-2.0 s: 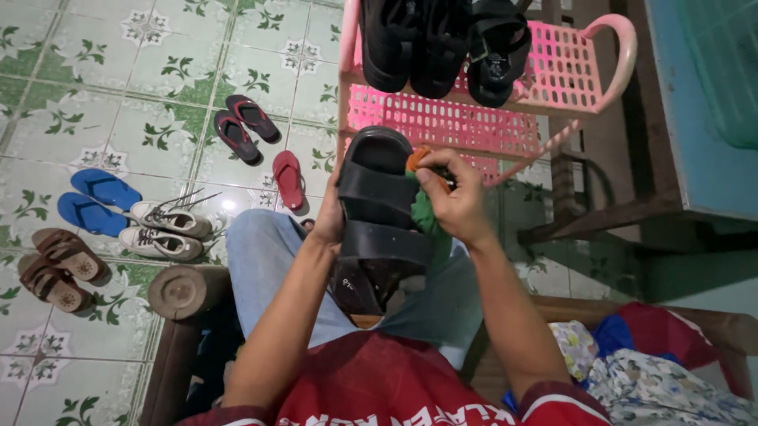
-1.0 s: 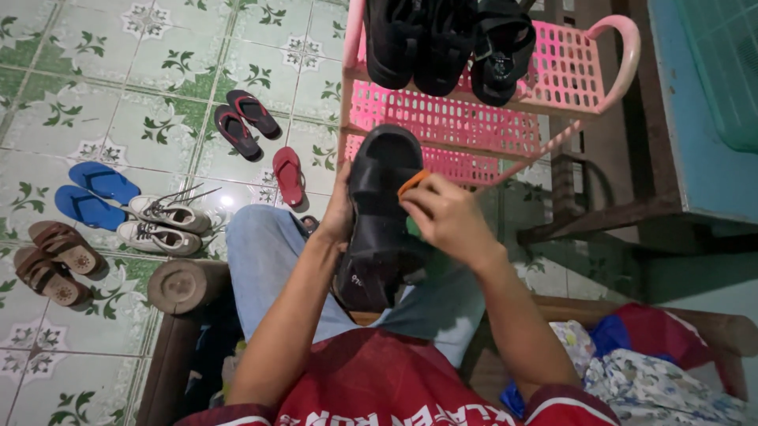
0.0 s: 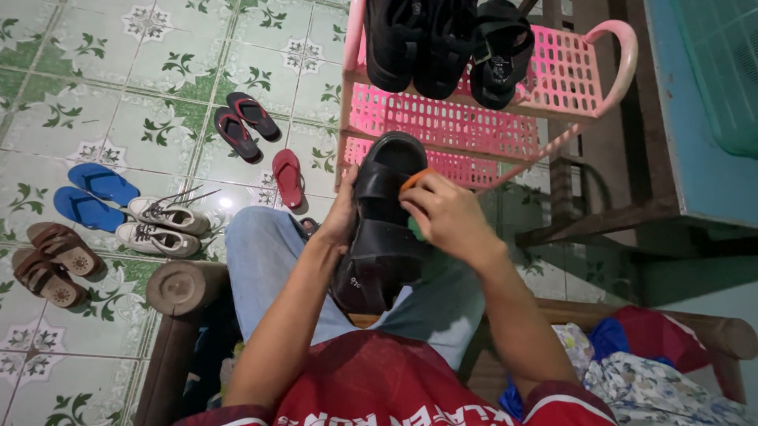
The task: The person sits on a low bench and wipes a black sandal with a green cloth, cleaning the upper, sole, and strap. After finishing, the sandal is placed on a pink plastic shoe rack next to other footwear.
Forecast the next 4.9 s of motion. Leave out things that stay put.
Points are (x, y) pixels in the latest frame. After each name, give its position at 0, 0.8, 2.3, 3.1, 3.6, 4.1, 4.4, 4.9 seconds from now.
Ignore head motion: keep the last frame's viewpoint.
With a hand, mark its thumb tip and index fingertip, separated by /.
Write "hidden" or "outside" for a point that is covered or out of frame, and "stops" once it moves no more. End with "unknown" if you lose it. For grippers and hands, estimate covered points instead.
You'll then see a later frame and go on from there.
black strap sandal: (381, 221) (376, 213) (401, 229) (403, 234) (394, 238) (396, 227) (397, 223) (396, 230)
green and orange cloth: (417, 213) (411, 178) (454, 200) (464, 213) (449, 214) (455, 223) (456, 222) (457, 214)
left hand: (353, 167)/(393, 179) (346, 164)/(392, 170) (381, 183)/(412, 191) (385, 189)/(417, 202) (387, 191)/(414, 199) (365, 182)/(396, 180) (364, 181)/(392, 176) (380, 188)/(410, 195)
right hand: (407, 205)/(406, 198) (400, 204)/(393, 184) (456, 164)/(458, 154) (464, 174)/(467, 166) (434, 178)/(436, 166) (456, 183)/(457, 180) (456, 180)/(457, 174) (447, 172)/(449, 158)

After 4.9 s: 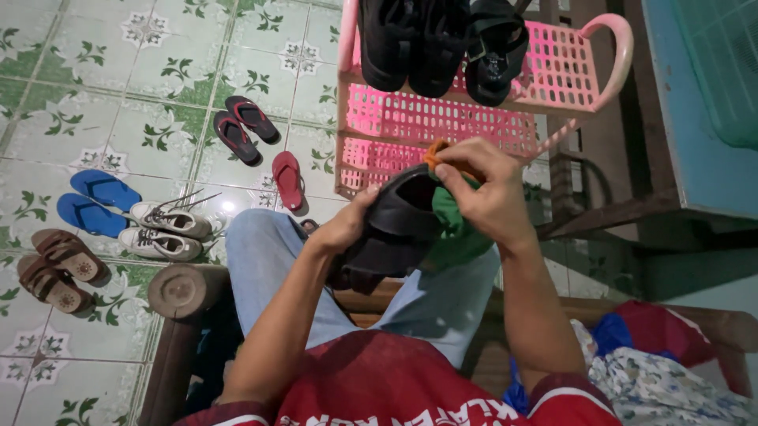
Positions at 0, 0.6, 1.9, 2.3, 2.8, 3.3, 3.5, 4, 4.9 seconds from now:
black strap sandal: (392, 228) (393, 236) (396, 229) (393, 221) (392, 215) (382, 219) (395, 216) (394, 212) (386, 198)
green and orange cloth: (450, 211) (441, 219) (420, 222) (410, 223) (406, 224) (402, 231) (421, 223) (437, 224) (435, 214)
left hand: (374, 187)/(405, 194) (395, 189)/(414, 208) (390, 170)/(401, 191) (374, 164)/(421, 176) (376, 162)/(410, 169) (368, 165)/(404, 177) (386, 164)/(403, 175) (370, 167)/(407, 177) (357, 156)/(395, 162)
right hand: (438, 169)/(441, 155) (426, 189)/(422, 175) (411, 187)/(416, 181) (400, 192)/(401, 185) (399, 183)/(402, 176) (392, 190)/(393, 182) (412, 163)/(415, 155) (444, 150)/(447, 150) (446, 156)/(454, 149)

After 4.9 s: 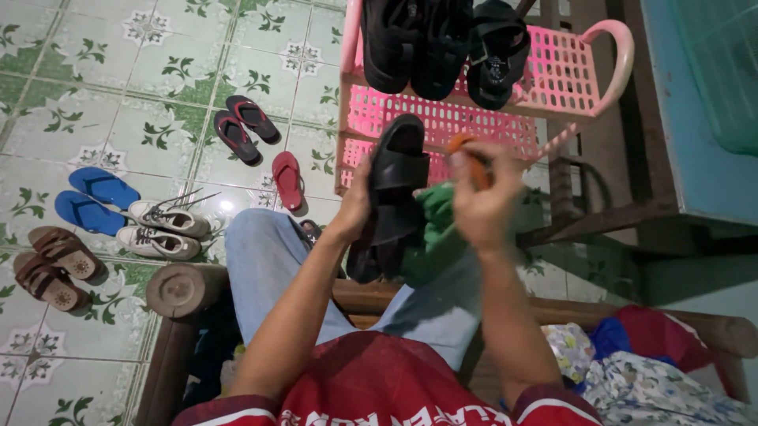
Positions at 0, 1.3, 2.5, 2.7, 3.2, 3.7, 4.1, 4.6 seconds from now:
black strap sandal: (390, 199) (386, 194) (395, 178) (389, 170) (396, 172) (385, 179) (366, 166) (361, 164)
green and orange cloth: (439, 215) (404, 224) (439, 189) (435, 187) (441, 185) (420, 185) (413, 189) (413, 190)
left hand: (362, 156)/(400, 162) (354, 158)/(398, 164) (385, 176)/(384, 155) (370, 166)/(357, 138) (365, 162)/(393, 149) (357, 153)/(390, 150) (324, 145)/(369, 138) (319, 139)/(378, 142)
right hand: (453, 158)/(460, 151) (396, 204)/(406, 198) (360, 180)/(415, 124) (346, 206)/(381, 149) (348, 192)/(416, 115) (354, 230)/(376, 158) (347, 250)/(359, 182) (352, 244)/(353, 180)

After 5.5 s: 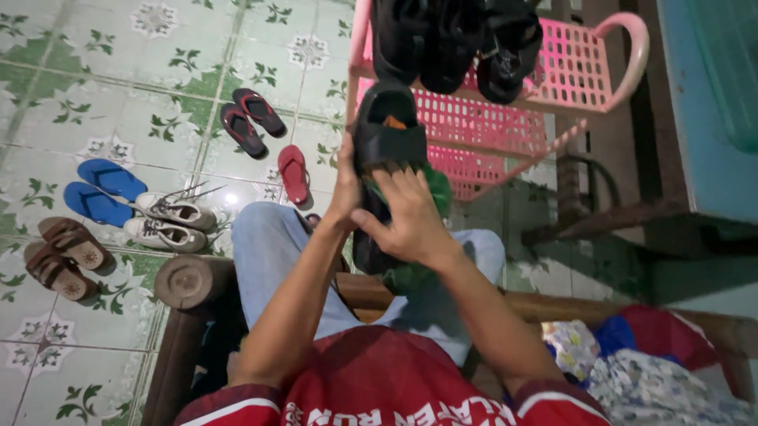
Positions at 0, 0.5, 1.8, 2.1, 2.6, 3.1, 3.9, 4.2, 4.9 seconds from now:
black strap sandal: (383, 162) (378, 162) (363, 172) (367, 174) (366, 180) (365, 156) (364, 166) (365, 171) (365, 173)
green and orange cloth: (431, 193) (424, 186) (400, 175) (434, 216) (421, 211) (378, 222) (391, 238) (405, 231) (400, 236)
left hand: (342, 137)/(391, 130) (338, 135)/(381, 128) (311, 131)/(360, 120) (308, 130)/(357, 119) (317, 135)/(363, 129) (324, 134)/(376, 136) (319, 130)/(375, 134) (314, 134)/(366, 127) (316, 135)/(364, 127)
right hand: (354, 214)/(375, 168) (345, 212)/(382, 154) (400, 199)/(393, 179) (458, 164)/(452, 149) (415, 184)/(403, 169) (375, 206)/(372, 190) (376, 201)/(377, 194) (405, 171)/(408, 167) (391, 179)/(393, 174)

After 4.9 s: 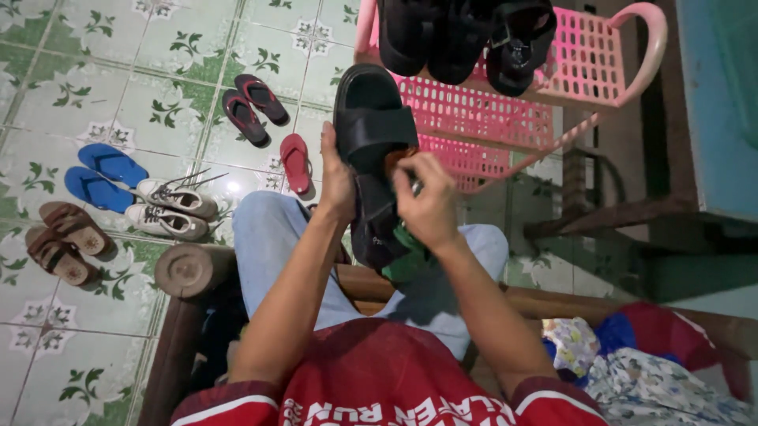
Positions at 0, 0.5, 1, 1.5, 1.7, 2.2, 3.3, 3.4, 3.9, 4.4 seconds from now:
black strap sandal: (372, 163) (370, 161) (370, 165) (377, 168) (375, 170) (381, 173) (390, 175) (390, 178) (389, 175) (382, 172)
green and orange cloth: (406, 228) (400, 227) (402, 226) (442, 197) (423, 198) (413, 203) (369, 181) (370, 170) (373, 174) (366, 191)
left hand: (323, 123)/(372, 116) (323, 121)/(384, 124) (318, 127)/(377, 122) (312, 125)/(364, 114) (315, 128)/(368, 122) (330, 138)/(373, 131) (349, 132)/(396, 139) (348, 136)/(390, 132) (347, 127)/(390, 127) (339, 129)/(392, 137)
right hand: (399, 170)/(402, 165) (387, 184)/(389, 184) (388, 193)/(390, 188) (432, 176)/(425, 172) (417, 180)/(416, 175) (393, 184)/(395, 179) (376, 207)/(364, 190) (377, 197)/(367, 175) (378, 203)/(371, 183) (372, 221)/(360, 207)

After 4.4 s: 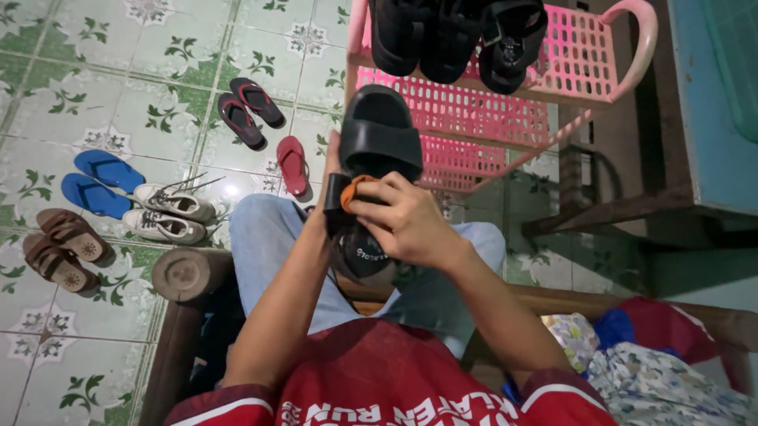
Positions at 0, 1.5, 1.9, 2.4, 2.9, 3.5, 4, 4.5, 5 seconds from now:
black strap sandal: (375, 174) (371, 192) (377, 192) (379, 193) (387, 191) (353, 155) (349, 155) (352, 151) (362, 149)
green and orange cloth: (358, 193) (430, 156) (452, 160) (439, 173) (449, 181) (402, 209) (387, 202) (403, 193) (384, 183)
left hand: (331, 132)/(384, 138) (330, 142)/(373, 134) (338, 138)/(376, 134) (331, 137)/(375, 130) (344, 127)/(384, 129) (285, 121)/(336, 99) (286, 118)/(335, 103) (293, 118)/(344, 109) (308, 110)/(362, 108)
right hand: (365, 222)/(352, 209) (433, 169)/(437, 134) (465, 134)/(475, 109) (423, 177)/(436, 158) (436, 164)/(447, 142) (396, 227)/(385, 203) (390, 207)/(385, 183) (358, 252)/(373, 194) (359, 250)/(378, 215)

